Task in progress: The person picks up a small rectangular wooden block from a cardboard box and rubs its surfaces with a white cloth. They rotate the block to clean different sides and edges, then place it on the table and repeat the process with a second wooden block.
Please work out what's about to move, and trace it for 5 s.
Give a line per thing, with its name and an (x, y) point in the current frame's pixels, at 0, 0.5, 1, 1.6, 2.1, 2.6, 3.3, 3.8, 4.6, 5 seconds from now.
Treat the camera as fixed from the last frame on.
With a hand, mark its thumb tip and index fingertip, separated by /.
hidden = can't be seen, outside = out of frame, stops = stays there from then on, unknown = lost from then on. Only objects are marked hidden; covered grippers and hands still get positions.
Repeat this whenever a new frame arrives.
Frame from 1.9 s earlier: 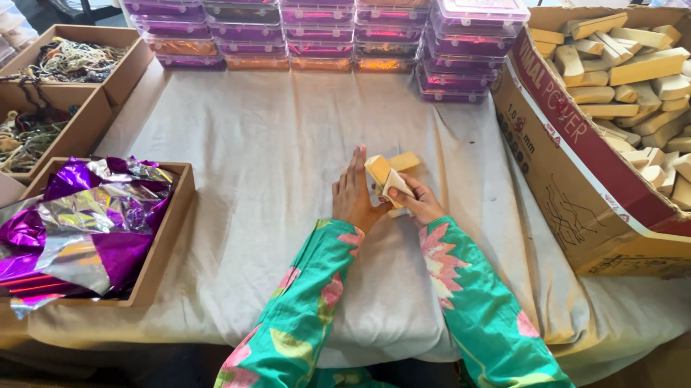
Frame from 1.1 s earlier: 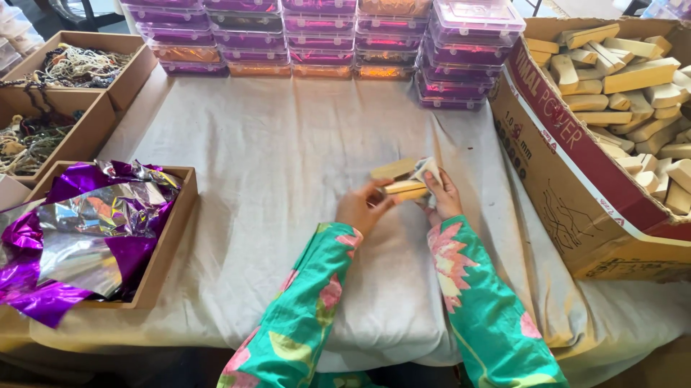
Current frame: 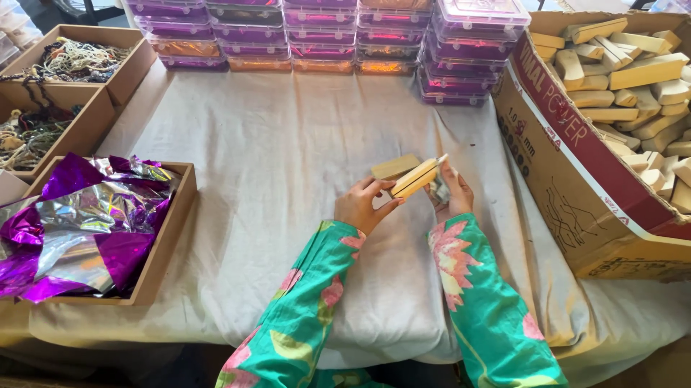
small rectangular wooden block: (415, 179) (406, 187) (398, 168) (420, 193) (383, 186) (428, 199) (382, 177) (429, 191) (392, 187) (394, 188)
small white cloth: (437, 183) (431, 178) (430, 178) (436, 178) (401, 188) (447, 173) (404, 187) (459, 173) (409, 190) (416, 186)
left hand: (401, 201)/(393, 184) (391, 200)/(389, 178) (383, 187)/(377, 170) (414, 219)/(413, 183) (402, 205)/(368, 151) (414, 223)/(410, 204) (402, 207)/(352, 153) (407, 207)/(406, 188) (388, 208)/(379, 182) (385, 203)/(381, 184)
right hand: (449, 166)/(442, 163) (423, 177)/(427, 166) (453, 164)/(432, 157) (443, 167)/(426, 165) (395, 192)/(393, 184) (455, 169)/(443, 162) (393, 190)/(387, 179) (451, 165)/(446, 162) (406, 186)/(416, 174) (420, 189)/(412, 176)

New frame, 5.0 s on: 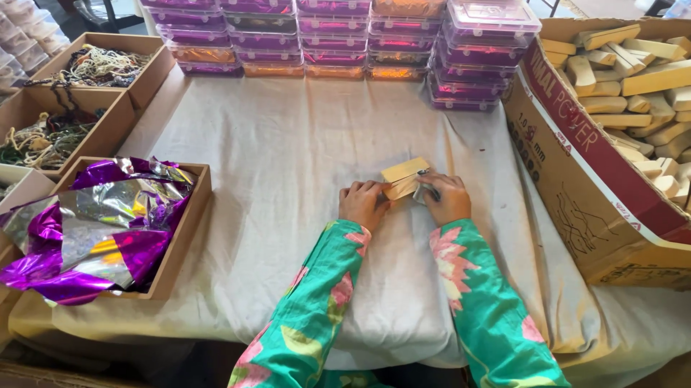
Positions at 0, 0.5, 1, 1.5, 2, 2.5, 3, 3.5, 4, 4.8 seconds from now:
small white cloth: (423, 189) (421, 190) (419, 189) (401, 193) (413, 186) (400, 189) (411, 182) (414, 187) (420, 185) (406, 190)
left hand: (392, 204)/(389, 186) (391, 204)/(390, 187) (390, 204)/(389, 182) (390, 203)/(389, 185) (390, 206)/(390, 187) (389, 205)/(388, 180) (391, 207)/(385, 174) (392, 209)/(384, 171) stops
right hand: (427, 192)/(420, 178) (422, 189)/(419, 180) (421, 190)/(417, 178) (398, 209)/(391, 188) (420, 199)/(407, 186) (402, 207)/(390, 191) (417, 195)/(408, 186) (420, 200)/(410, 191) (420, 193)/(419, 181) (409, 197)/(406, 187)

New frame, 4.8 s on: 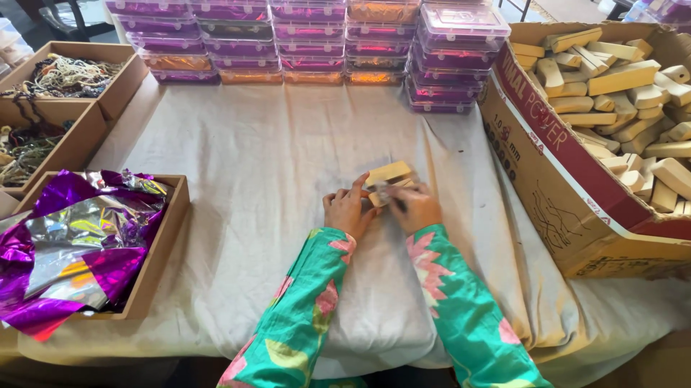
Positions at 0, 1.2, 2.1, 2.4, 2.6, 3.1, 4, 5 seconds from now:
small white cloth: (390, 193) (405, 185) (391, 193) (387, 193) (394, 190) (397, 188) (403, 185) (379, 197)
left hand: (378, 212)/(365, 172) (379, 212)/(366, 172) (373, 187)/(361, 172) (371, 206)/(368, 190) (367, 202)/(366, 186) (458, 163)/(496, 140) (388, 192)/(368, 161) (379, 211)/(370, 192)
right hand: (392, 200)/(390, 190) (410, 193)/(406, 184) (399, 201)/(393, 191) (399, 200)/(391, 191) (404, 198)/(397, 186) (407, 191)/(406, 173) (410, 193)/(403, 179) (384, 210)/(378, 197)

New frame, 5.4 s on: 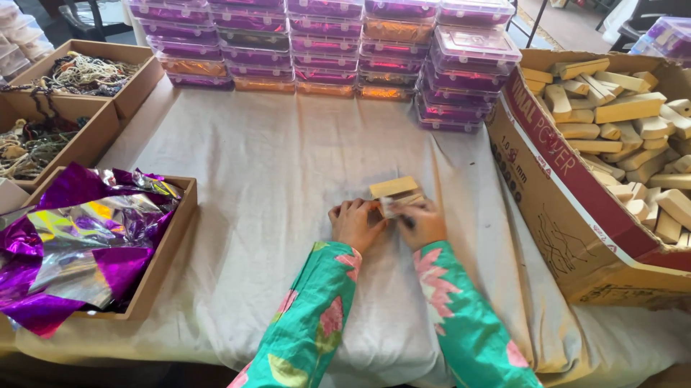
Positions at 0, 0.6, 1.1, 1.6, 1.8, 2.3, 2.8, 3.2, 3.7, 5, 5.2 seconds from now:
small rectangular wooden block: (401, 205) (402, 205) (400, 204) (402, 204) (397, 209) (417, 208) (426, 205) (422, 209) (417, 215) (407, 208) (393, 216)
small rectangular wooden block: (394, 188) (394, 188) (394, 188) (394, 188) (394, 188) (394, 188) (396, 184) (378, 182) (371, 183) (365, 191) (361, 191)
small white cloth: (392, 208) (384, 208) (382, 208) (385, 208) (397, 208) (427, 208) (424, 198) (417, 195) (414, 193) (418, 211) (404, 217)
left hand: (386, 223)/(376, 205) (384, 223)/(375, 205) (383, 223)/(374, 205) (381, 219)/(373, 203) (384, 210)/(375, 212) (379, 222)/(382, 198) (383, 209)/(384, 178) (377, 189)/(371, 174) (366, 192)/(360, 178) (369, 206)/(366, 188) (387, 227)/(391, 199)
right hand: (400, 219)/(395, 207) (393, 221)/(385, 209) (391, 221)/(383, 207) (384, 227)/(378, 207) (386, 225)/(385, 195) (400, 209)/(421, 201) (417, 203)/(423, 184) (417, 202)/(414, 189) (419, 199)/(416, 183) (412, 221)/(414, 201) (405, 221)/(397, 207)

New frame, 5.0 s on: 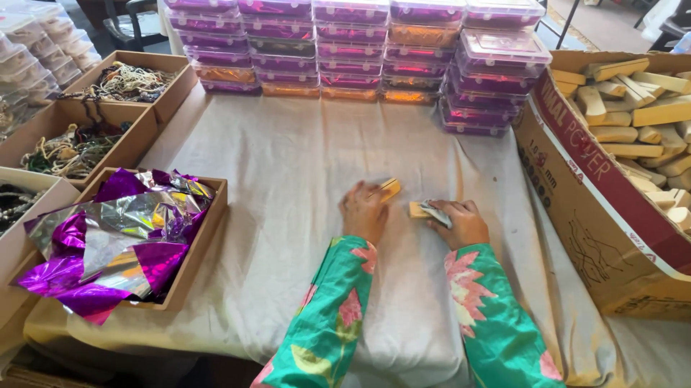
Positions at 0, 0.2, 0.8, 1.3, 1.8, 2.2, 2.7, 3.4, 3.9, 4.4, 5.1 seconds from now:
small rectangular wooden block: (425, 210) (411, 218) (406, 212) (407, 210) (411, 212) (410, 214) (410, 212) (417, 208) stops
small white cloth: (436, 213) (422, 219) (419, 215) (424, 206) (433, 207) (418, 211) (429, 206) (398, 220) (396, 219) (407, 207) (397, 217)
left hand: (387, 208)/(384, 190) (404, 229)/(409, 201) (403, 226)/(396, 188) (406, 227)/(399, 189) (403, 228)/(394, 187) (401, 227)/(394, 189) (400, 229)/(394, 190) (397, 226)/(392, 193) (396, 226)/(394, 195) (399, 217)/(396, 211) (388, 220)/(392, 203)
right hand: (430, 224)/(432, 203) (423, 224)/(415, 209) (422, 227)/(413, 204) (430, 220)/(418, 199) (441, 220)/(428, 199) (427, 224)/(415, 206) (440, 219)/(424, 201) (409, 230)/(393, 215) (406, 230)/(393, 219) (419, 225)/(407, 202) (412, 232)/(395, 216)

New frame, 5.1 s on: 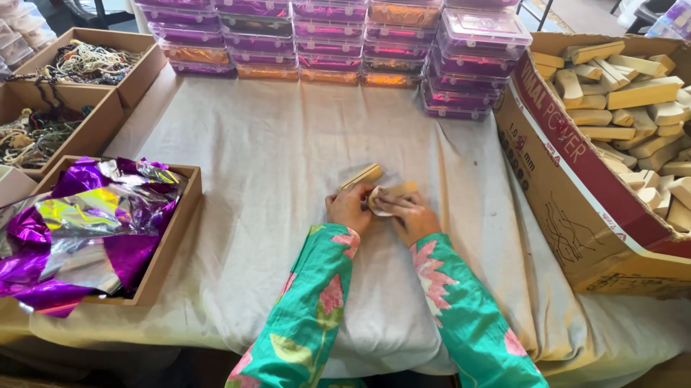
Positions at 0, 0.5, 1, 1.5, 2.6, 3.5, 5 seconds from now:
small rectangular wooden block: (399, 193) (400, 190) (400, 191) (405, 179) (404, 176) (392, 200) (391, 200)
small white cloth: (379, 203) (377, 202) (373, 204) (383, 204) (389, 189) (393, 196) (406, 194)
left hand: (370, 206)/(373, 189) (373, 208)/(374, 192) (367, 205)/(370, 181) (383, 213)/(378, 186) (385, 215)/(377, 182) (385, 214)/(377, 192) (382, 213)/(366, 174)
right hand: (394, 218)/(376, 202) (388, 217)/(375, 202) (381, 218)/(369, 201) (393, 215)/(381, 199) (401, 196)/(389, 182) (402, 205)/(387, 191) (412, 204)/(400, 185)

